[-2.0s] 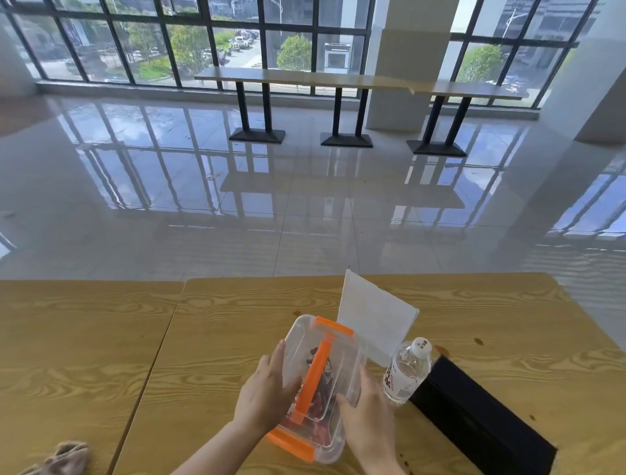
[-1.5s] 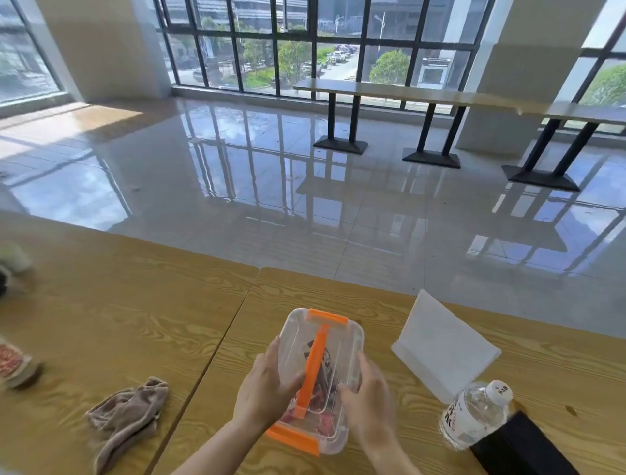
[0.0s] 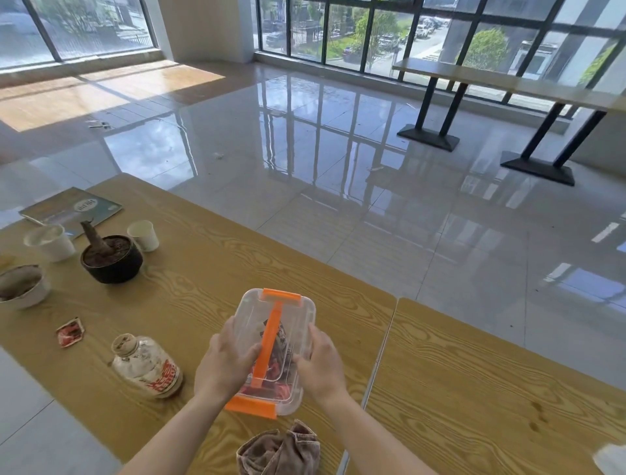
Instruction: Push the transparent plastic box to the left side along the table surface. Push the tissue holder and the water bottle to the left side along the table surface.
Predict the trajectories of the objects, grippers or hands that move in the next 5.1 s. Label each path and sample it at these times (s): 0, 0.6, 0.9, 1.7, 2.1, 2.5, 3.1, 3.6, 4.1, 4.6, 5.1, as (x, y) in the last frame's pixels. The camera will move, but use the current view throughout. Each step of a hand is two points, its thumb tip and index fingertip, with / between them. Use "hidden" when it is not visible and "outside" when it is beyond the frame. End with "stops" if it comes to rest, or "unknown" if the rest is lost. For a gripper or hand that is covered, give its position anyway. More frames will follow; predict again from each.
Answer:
white tissue holder: (612, 460) (612, 460) (612, 460) (612, 460) (612, 460) (612, 460) outside (581, 421) (416, 339) (357, 291) (320, 261)
clear water bottle: outside outside outside outside outside outside outside outside (511, 417) (399, 325) (350, 293)
left hand: (260, 341)/(237, 316) (337, 365)/(324, 320) (425, 401)/(414, 348) outside outside outside outside outside (420, 313)/(427, 319) (340, 268)/(349, 272) (299, 246)/(309, 248)
right hand: (297, 356)/(298, 323) (357, 374)/(374, 338) (458, 413)/(476, 375) outside outside outside outside outside (552, 401)/(562, 407) (419, 300)/(418, 301) (362, 264)/(358, 263)

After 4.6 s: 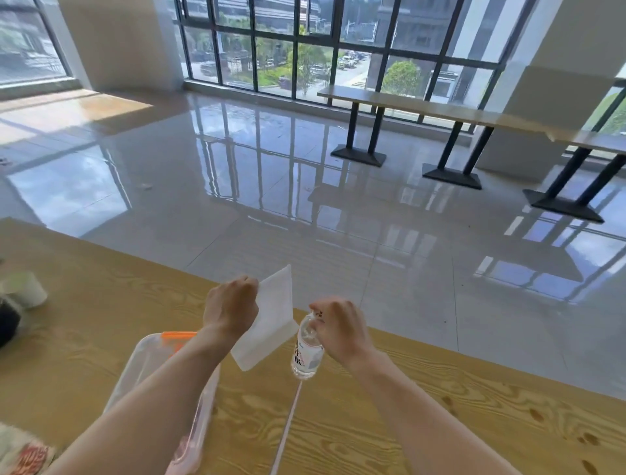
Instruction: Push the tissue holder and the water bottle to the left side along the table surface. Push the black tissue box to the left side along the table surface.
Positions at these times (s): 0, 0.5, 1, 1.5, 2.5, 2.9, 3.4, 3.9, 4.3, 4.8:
white tissue holder: (267, 318) (227, 290) (220, 290) (212, 298) stops
clear water bottle: (308, 348) (262, 321) (248, 317) stops
left hand: (237, 299)/(247, 302) (198, 280)/(209, 282) (198, 277)/(201, 282) (214, 286)/(220, 260) (426, 428)/(428, 385) outside/(581, 474) outside outside outside outside/(521, 460)
right hand: (317, 320)/(317, 322) (265, 290)/(262, 290) (245, 289)/(240, 279) (253, 284)/(257, 267) (494, 449)/(499, 412) outside outside outside outside outside

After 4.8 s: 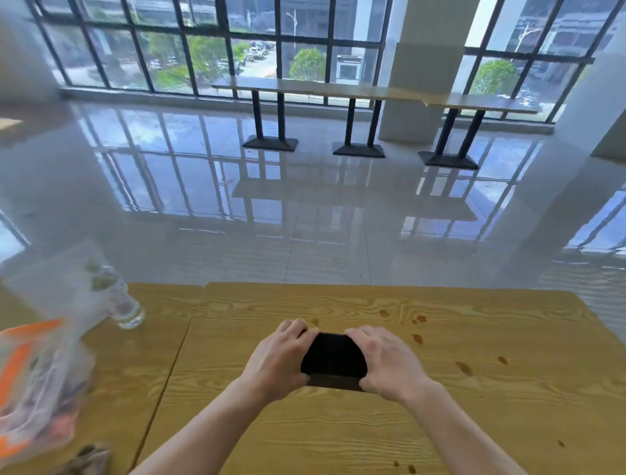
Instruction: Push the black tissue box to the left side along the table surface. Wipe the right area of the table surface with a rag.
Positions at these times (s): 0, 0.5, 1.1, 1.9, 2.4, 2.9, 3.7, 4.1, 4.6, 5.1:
black tissue box: (334, 359) (208, 348) (148, 346) (149, 347) (145, 342) (156, 332) stops
brown rag: (86, 462) (86, 462) (86, 462) (86, 462) (86, 462) outside outside (207, 451) outside outside
left hand: (312, 371)/(320, 333) (180, 380)/(170, 340) (126, 388)/(104, 356) (110, 366)/(94, 339) (112, 382)/(93, 355) outside outside (189, 462)/(193, 443) outside/(296, 469) outside/(263, 436)
right hand: (361, 376)/(347, 338) (225, 338)/(204, 323) (154, 323)/(115, 321) (148, 322)/(108, 314) (134, 336)/(116, 315) (100, 433)/(77, 420) outside (202, 467)/(203, 446) outside outside

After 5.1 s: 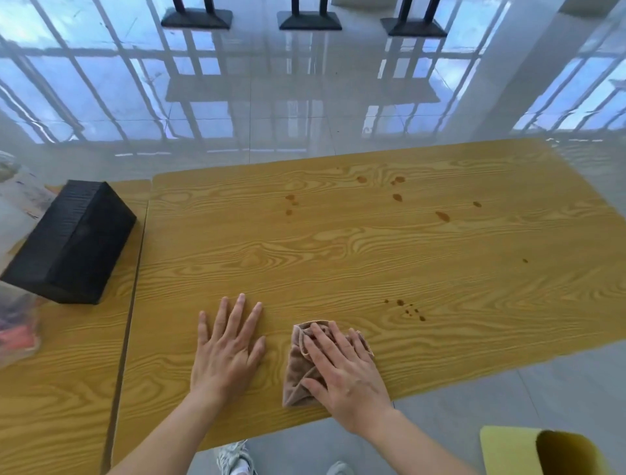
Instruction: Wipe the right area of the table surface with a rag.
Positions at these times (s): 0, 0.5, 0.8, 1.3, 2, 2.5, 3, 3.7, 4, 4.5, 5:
brown rag: (321, 362) (411, 356) (422, 339) (417, 338) (413, 299) (404, 303) (446, 299) (543, 274) (502, 271) (486, 268) (506, 215)
left hand: (262, 339)/(256, 305) (339, 302)/(332, 272) (340, 302)/(332, 272) (339, 302)/(332, 271) (340, 302)/(332, 272) (338, 303)/(331, 273) (409, 278)/(403, 252) (437, 265)/(423, 236) stops
right hand: (305, 377)/(309, 336) (389, 369)/(402, 334) (395, 348)/(419, 318) (395, 356)/(409, 316) (386, 299)/(406, 278) (379, 314)/(390, 288) (423, 309)/(430, 284) (534, 282)/(540, 259) (487, 283)/(484, 259) (473, 284)/(467, 259) (492, 220)/(491, 205)

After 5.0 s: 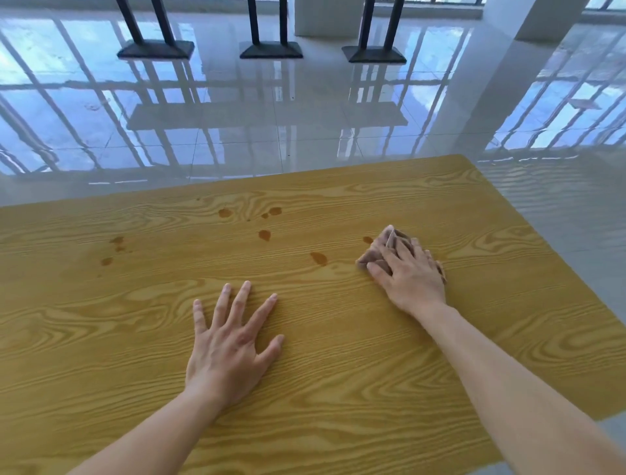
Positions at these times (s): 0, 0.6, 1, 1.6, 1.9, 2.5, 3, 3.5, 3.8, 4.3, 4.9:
brown rag: (397, 255) (384, 253) (383, 250) (380, 323) (441, 284) (348, 315) (332, 347) (327, 293) (295, 257) (272, 257) (301, 252)
left hand: (281, 335)/(272, 292) (281, 336)/(272, 294) (281, 335)/(271, 295) (278, 331)/(267, 291) (243, 319)/(237, 281) (244, 319)/(231, 279) (244, 318)/(231, 279) (243, 319)/(231, 280) (244, 319)/(231, 280) (217, 286)/(205, 257) (216, 287)/(205, 257)
right hand: (375, 262)/(381, 240) (363, 264)/(359, 242) (358, 256)/(367, 235) (365, 350)/(359, 317) (413, 285)/(424, 269) (320, 346)/(319, 310) (306, 382)/(302, 336) (306, 316)/(304, 283) (268, 271)/(274, 244) (248, 276)/(255, 250) (281, 270)/(282, 248)

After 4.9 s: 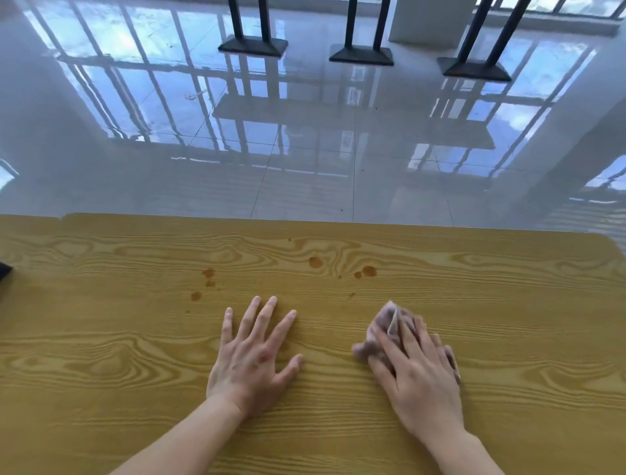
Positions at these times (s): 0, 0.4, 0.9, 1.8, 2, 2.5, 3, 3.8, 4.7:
brown rag: (401, 341) (408, 330) (417, 286) (403, 299) (352, 249) (314, 265) (303, 241) (260, 245) (231, 258)
left hand: (300, 356)/(290, 314) (292, 348)/(292, 313) (292, 347)/(290, 311) (293, 349)/(291, 313) (293, 349)/(287, 312) (291, 350)/(282, 313) (158, 335)/(138, 297) (160, 335)/(140, 298) (134, 335)/(140, 303)
right hand: (375, 359)/(377, 325) (385, 352)/(385, 319) (395, 291)/(398, 269) (381, 316)/(379, 287) (329, 246)/(333, 230) (290, 278)/(293, 254) (274, 244)/(284, 225) (235, 255)/(241, 235) (197, 263)/(210, 243)

